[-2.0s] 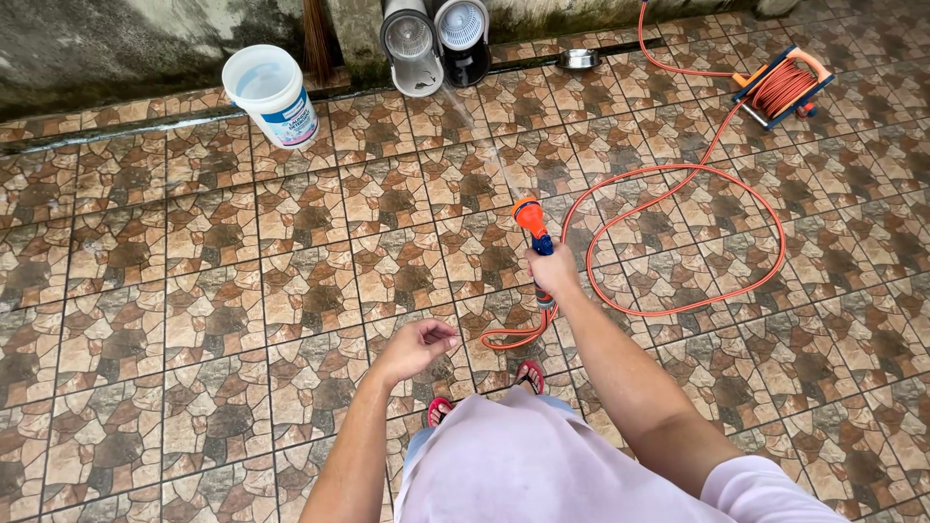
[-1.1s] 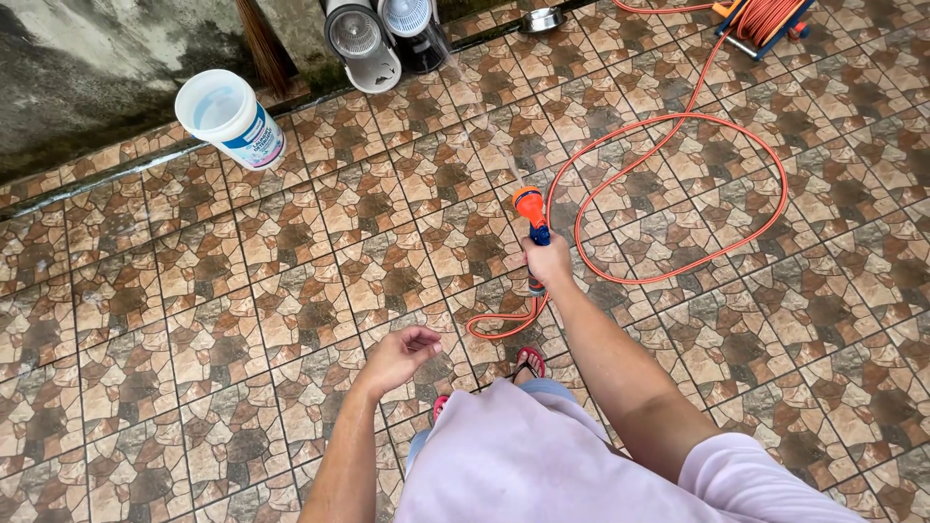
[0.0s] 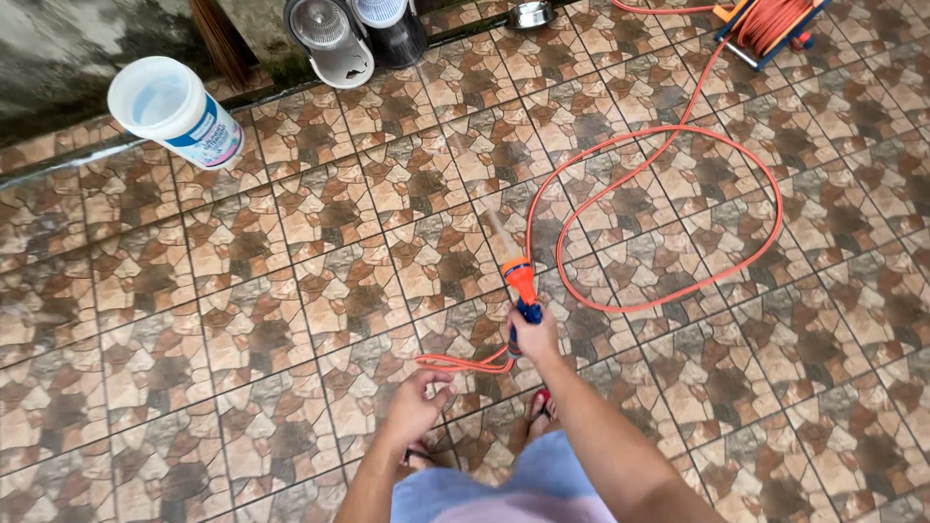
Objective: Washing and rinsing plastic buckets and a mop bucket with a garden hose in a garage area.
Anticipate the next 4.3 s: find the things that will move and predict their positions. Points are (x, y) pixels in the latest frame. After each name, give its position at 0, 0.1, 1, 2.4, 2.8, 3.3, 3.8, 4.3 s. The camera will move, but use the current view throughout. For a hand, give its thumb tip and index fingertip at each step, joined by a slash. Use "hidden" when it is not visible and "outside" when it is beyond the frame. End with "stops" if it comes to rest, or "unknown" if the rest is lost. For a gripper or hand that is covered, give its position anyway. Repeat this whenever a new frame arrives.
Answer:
orange and blue garden hose spray nozzle: (527, 302) (535, 299) (498, 264) (501, 265) (490, 263) stops
left hand: (454, 396)/(451, 388) (476, 360)/(469, 349) (490, 292)/(470, 272) (492, 291)/(471, 278) (487, 290)/(466, 283) (478, 291)/(458, 283) stops
right hand: (511, 310)/(515, 318) (515, 305)/(517, 306) (488, 264)/(487, 265) (493, 262)/(490, 265) (481, 263)/(480, 266) stops

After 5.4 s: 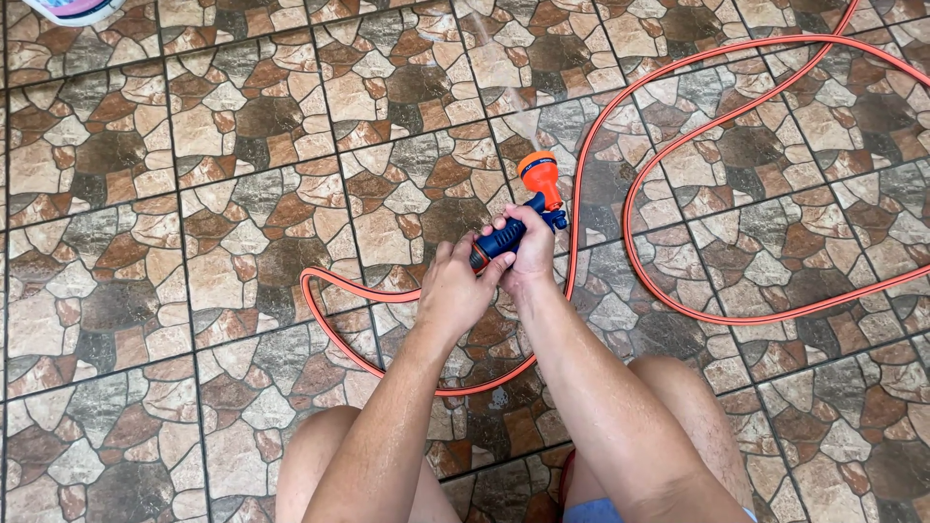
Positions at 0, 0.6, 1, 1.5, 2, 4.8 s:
orange and blue garden hose spray nozzle: (530, 211) (539, 205) (536, 201) (536, 201) (541, 203) outside
left hand: (512, 260)/(468, 235) (517, 259)/(473, 226) (515, 259)/(470, 223) (517, 260)/(471, 228) (517, 260)/(475, 226) (284, 507)/outside
right hand: (512, 206)/(507, 214) (522, 200)/(517, 205) (518, 198)/(514, 201) (516, 200)/(515, 204) (519, 201)/(515, 204) (603, 456)/(619, 447)

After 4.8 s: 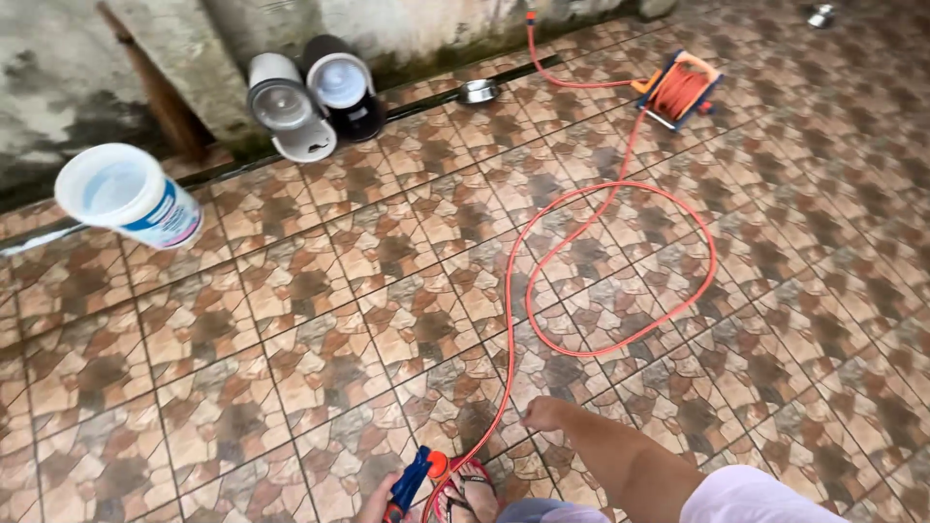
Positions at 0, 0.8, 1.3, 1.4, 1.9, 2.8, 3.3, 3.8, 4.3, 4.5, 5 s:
orange and blue garden hose spray nozzle: (416, 474) (335, 311) (259, 199) (258, 182) (255, 101) (171, 52) (289, 153) (327, 170) (354, 174) (362, 166) (357, 188)
white plastic detergent bucket: (131, 198) (131, 198) (131, 198) (131, 198) (131, 198) (131, 198) (137, 218) (174, 218) (240, 173) (236, 161) (236, 161)
left hand: (398, 470)/(404, 501) (304, 339)/(317, 370) (225, 224)/(222, 255) (229, 201)/(225, 231) (241, 115)/(246, 141) (183, 101)/(193, 107) (174, 203)/(156, 203) (227, 206)/(222, 210) (290, 185)/(277, 184) (245, 206)/(232, 207) (142, 279)/(132, 290)
right hand: (520, 424)/(529, 420) (401, 242)/(395, 245) (416, 192)/(414, 196) (404, 178)/(398, 180) (332, 98)/(303, 114) (157, 56)/(187, 65) (283, 154)/(300, 156) (318, 170)/(335, 174) (343, 175)/(362, 181) (349, 171)/(369, 176) (351, 198)/(364, 205)

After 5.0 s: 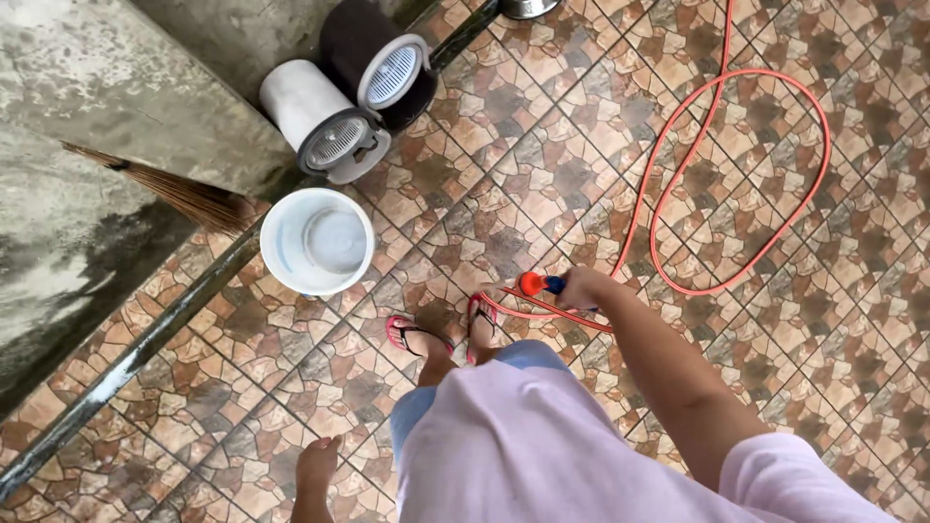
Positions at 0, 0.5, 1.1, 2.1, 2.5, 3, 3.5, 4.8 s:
orange and blue garden hose spray nozzle: (549, 285) (493, 276) (364, 247) (317, 250) (361, 209) (333, 211) (339, 193) (434, 217)
white plastic detergent bucket: (318, 241) (318, 241) (318, 241) (318, 241) (318, 241) (318, 241) (335, 241) (219, 311)
left hand: (341, 437)/(328, 442) (384, 304)/(383, 301) (329, 250)/(338, 249) (346, 265)/(354, 268) (404, 266)/(395, 259) (351, 301)/(356, 313) (331, 287)/(323, 300) (253, 230)/(229, 261)
right hand: (558, 307)/(566, 302) (501, 296)/(513, 288) (359, 267)/(381, 261) (385, 242)/(400, 253) (362, 224)/(372, 228) (344, 230)/(358, 223) (349, 206)/(367, 200) (448, 230)/(460, 226)

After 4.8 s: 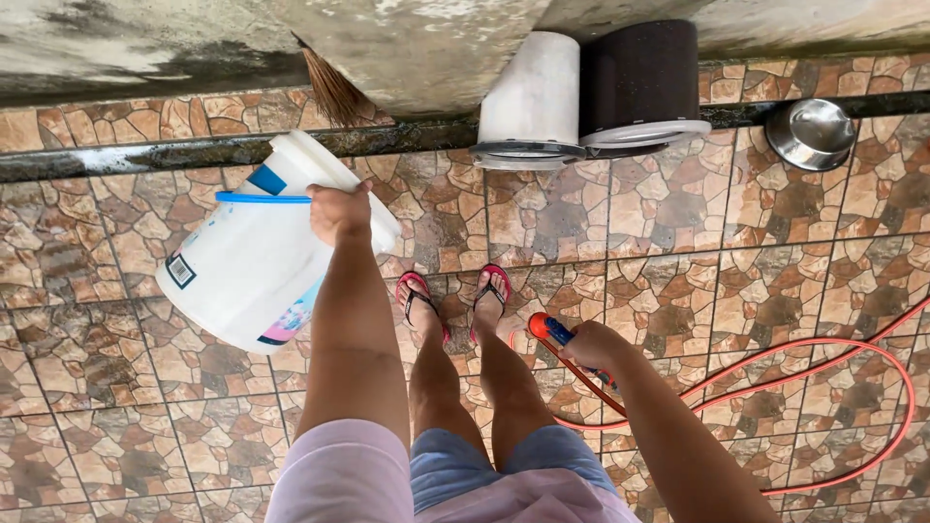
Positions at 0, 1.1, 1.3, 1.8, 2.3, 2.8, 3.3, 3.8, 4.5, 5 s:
orange and blue garden hose spray nozzle: (559, 334) (464, 233) (443, 221) (427, 201) (450, 191) hidden hidden hidden hidden hidden
white plastic detergent bucket: (273, 247) (419, 204) (421, 201) (422, 194) (422, 194) (422, 194) hidden hidden hidden hidden
left hand: (370, 184)/(321, 197) (401, 261)/(392, 255) (404, 266)/(393, 255) (398, 274)/(379, 268) (428, 287)/(423, 285) (745, 252)/(743, 243) outside outside outside outside
right hand: (560, 354)/(573, 358) (457, 245)/(485, 261) (444, 243)/(467, 235) (452, 246)/(447, 202) (607, 350)/(611, 339) (817, 311)/(803, 303) outside outside outside outside

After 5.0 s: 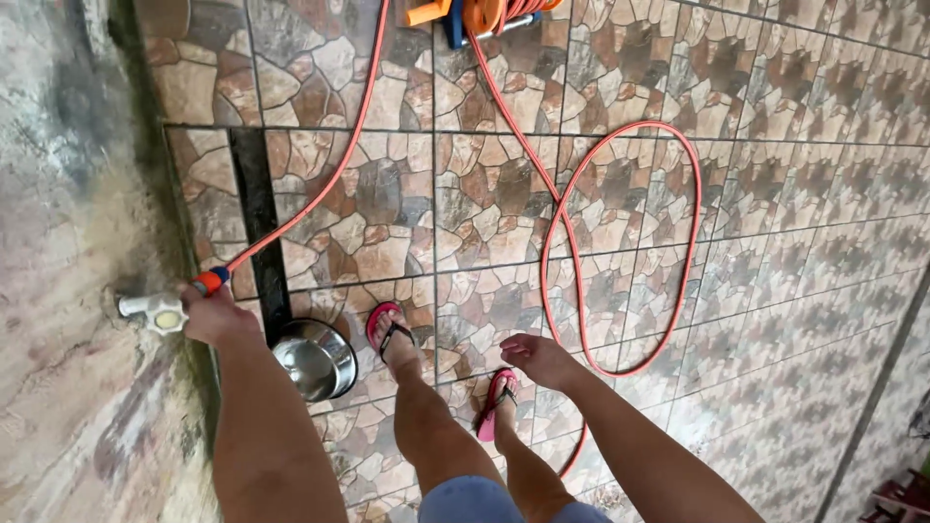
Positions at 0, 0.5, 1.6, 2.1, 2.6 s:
left hand: (177, 287)/(185, 284) (377, 294)/(376, 292) (892, 123)/(848, 129) unknown
right hand: (505, 358)/(504, 350) (515, 362)/(508, 355) (800, 147)/(783, 143) (759, 301)/(731, 266) outside

